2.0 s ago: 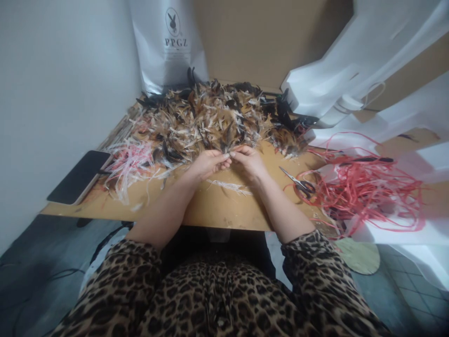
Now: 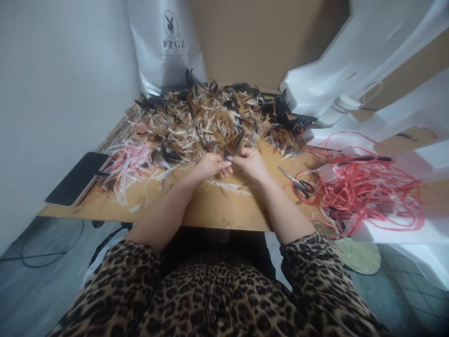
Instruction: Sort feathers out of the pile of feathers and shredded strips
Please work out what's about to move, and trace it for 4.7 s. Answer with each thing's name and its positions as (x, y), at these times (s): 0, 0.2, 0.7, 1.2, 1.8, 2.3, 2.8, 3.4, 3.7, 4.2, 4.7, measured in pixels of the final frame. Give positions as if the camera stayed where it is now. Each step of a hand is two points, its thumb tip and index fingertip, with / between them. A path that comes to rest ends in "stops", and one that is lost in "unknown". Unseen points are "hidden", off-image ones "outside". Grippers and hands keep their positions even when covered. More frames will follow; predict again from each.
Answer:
bunch of brown feathers: (234, 147) (230, 143) (201, 126) (195, 124) (194, 126) (200, 127) (202, 127) (210, 133) (215, 136) (219, 142) (224, 141)
small brown feather: hidden hidden hidden hidden hidden hidden (219, 159) (226, 159) (228, 158) hidden hidden
left hand: (235, 164)/(232, 171) (231, 157)/(228, 164) (213, 137)/(213, 143) (207, 133)/(208, 138) (207, 134)/(208, 137) (212, 137)/(213, 141) (213, 138)/(214, 142) (219, 145)/(219, 149) (222, 148)/(221, 152) (225, 153)/(222, 158) (226, 153)/(226, 156)
right hand: (226, 157)/(231, 161) (229, 153)/(229, 153) (219, 164)/(220, 165) (233, 168)/(232, 171) (220, 169)/(221, 166) (228, 166)/(228, 168) (224, 171)/(225, 170) (233, 165)/(235, 165) (234, 161)/(236, 161) (224, 160)/(226, 154) (231, 151)/(236, 155)

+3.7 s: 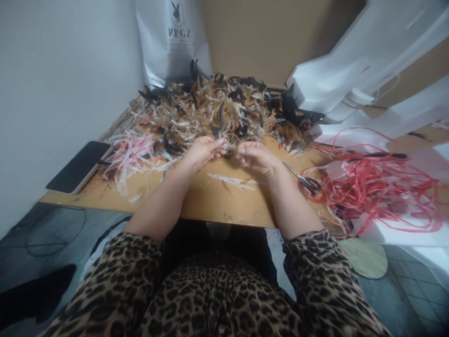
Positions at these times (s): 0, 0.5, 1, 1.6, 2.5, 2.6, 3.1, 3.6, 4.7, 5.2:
bunch of brown feathers: (219, 126) (223, 132) (228, 131) (230, 135) (235, 134) (235, 134) (234, 134) (222, 125) (223, 129) (229, 136)
thin white tying strip: (230, 180) (230, 180) (230, 180) (230, 180) (230, 180) (230, 180) (230, 180) (230, 180) (231, 159) (232, 153)
left hand: (226, 138)/(225, 144) (229, 145)/(226, 150) (230, 144)/(230, 148) (234, 150)/(232, 156) (236, 151)/(232, 159) (237, 151)/(232, 158) (237, 151)/(232, 159) (225, 138)/(225, 142) (226, 142)/(227, 145) (230, 151)/(230, 154)
right hand: (238, 151)/(241, 152) (228, 151)/(230, 145) (235, 141)/(240, 146) (231, 142)/(237, 148) (232, 144)/(235, 149) (233, 143)/(235, 149) (230, 144)/(236, 150) (222, 172)/(222, 173) (228, 158)/(233, 159) (235, 152)/(235, 155)

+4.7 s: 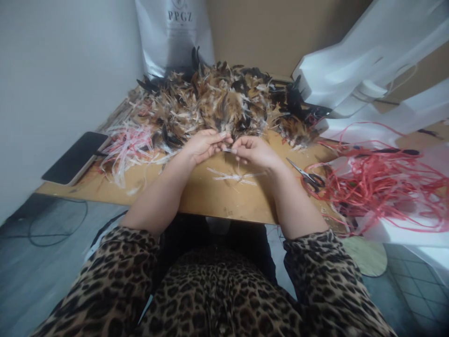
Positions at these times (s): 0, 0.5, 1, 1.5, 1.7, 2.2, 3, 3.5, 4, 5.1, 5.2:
bunch of brown feathers: (224, 120) (231, 127) (230, 124) (227, 122) (233, 127) (233, 139) (250, 138) (232, 125) (230, 131) (231, 127) (230, 127)
thin white tying strip: (232, 152) (233, 146) (234, 143) (232, 140) (231, 142) (228, 155) (238, 153) (228, 139) hidden (226, 141) (226, 141)
left hand: (228, 134)/(228, 138) (232, 144)/(231, 147) (229, 139)/(229, 142) (228, 136)/(226, 142) (232, 143)/(228, 149) (230, 158)/(227, 161) (242, 154)/(237, 161) (230, 136)/(228, 143) (225, 154)/(227, 159) (229, 140)/(228, 144) (228, 140)/(227, 144)
right hand: (229, 151)/(234, 152) (237, 144)/(236, 148) (240, 145)/(239, 147) (242, 140)/(240, 143) (241, 139)/(240, 143) (234, 147)/(234, 151) (237, 146)/(242, 148) (231, 141)/(235, 143) (229, 149)/(230, 155) (230, 142)/(232, 146) (230, 142)/(231, 146)

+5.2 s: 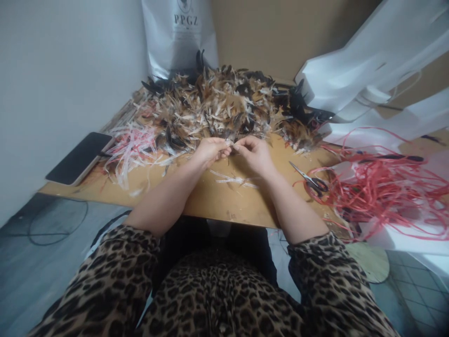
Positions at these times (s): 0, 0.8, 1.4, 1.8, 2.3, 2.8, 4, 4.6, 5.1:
bunch of brown feathers: (235, 130) (252, 137) (237, 132) (243, 137) (241, 136) stops
thin white tying strip: (230, 144) (243, 151) (234, 145) (239, 149) (238, 149) (235, 149) (236, 155) stops
left hand: (232, 143)/(231, 146) (244, 155)/(240, 160) (237, 146)/(235, 150) (239, 153)/(238, 156) (241, 141)/(236, 146) (240, 145)/(236, 150) (239, 154)/(236, 154) stops
right hand: (234, 145)/(236, 149) (245, 149)/(248, 150) (233, 142)/(239, 145) (239, 141)/(244, 146) (237, 143)/(245, 147) stops

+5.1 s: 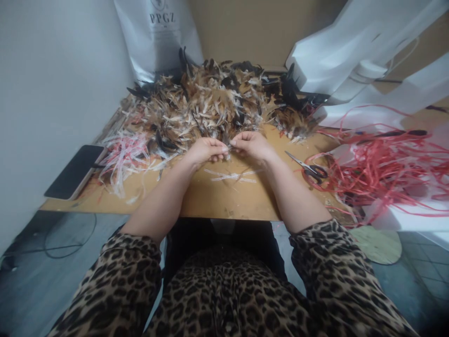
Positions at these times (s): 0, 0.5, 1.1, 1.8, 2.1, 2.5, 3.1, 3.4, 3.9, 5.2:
bunch of brown feathers: (227, 134) (225, 133) (225, 134) (225, 131) (225, 131) (224, 136) (225, 131) (225, 130) (226, 128) (224, 123)
thin white tying strip: (228, 151) (225, 149) (230, 151) (224, 146) (224, 146) (228, 150) (227, 148) (226, 147) (226, 145) (228, 135)
left hand: (229, 150)/(226, 150) (226, 147)/(223, 146) (228, 150)/(224, 146) (226, 145)/(220, 142) (225, 145)/(221, 141) (227, 149)/(223, 145) (230, 148)/(227, 144) (225, 144)/(227, 143) (223, 142)/(226, 143) (224, 137)/(221, 137)
right hand: (227, 142)/(233, 144) (225, 149)/(229, 149) (226, 144)/(229, 144) (224, 149)/(230, 146) (225, 147)/(230, 149) (228, 143)/(228, 141) (230, 146)/(227, 143) (230, 145)/(228, 141) (229, 145)/(226, 143) (238, 136)/(239, 137)

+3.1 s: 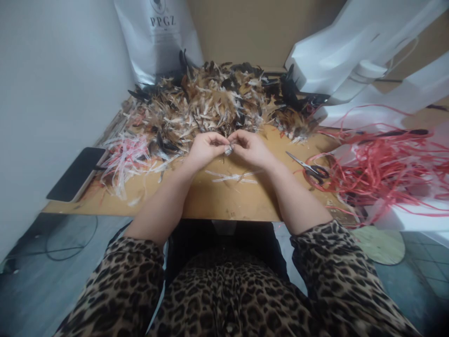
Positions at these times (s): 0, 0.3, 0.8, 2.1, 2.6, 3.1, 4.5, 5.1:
bunch of brown feathers: (226, 133) (226, 131) (227, 129) (225, 125) (224, 125) (232, 127) (228, 126) (228, 124)
thin white tying strip: (228, 149) (227, 148) (227, 146) (229, 136) (227, 136) (232, 140) (228, 143) (228, 142)
left hand: (231, 150)/(228, 145) (226, 146)/(228, 145) (224, 143)/(227, 145) (225, 138)/(222, 138) (224, 134)/(217, 136) (225, 142)/(228, 144) (230, 140)/(224, 139) (233, 140)/(223, 140)
right hand: (231, 148)/(228, 145) (231, 146)/(229, 143) (230, 146)/(228, 145) (239, 138)/(240, 138) (239, 140)/(239, 140) (233, 135)/(239, 139) (233, 142)/(236, 142) (230, 141)/(235, 140)

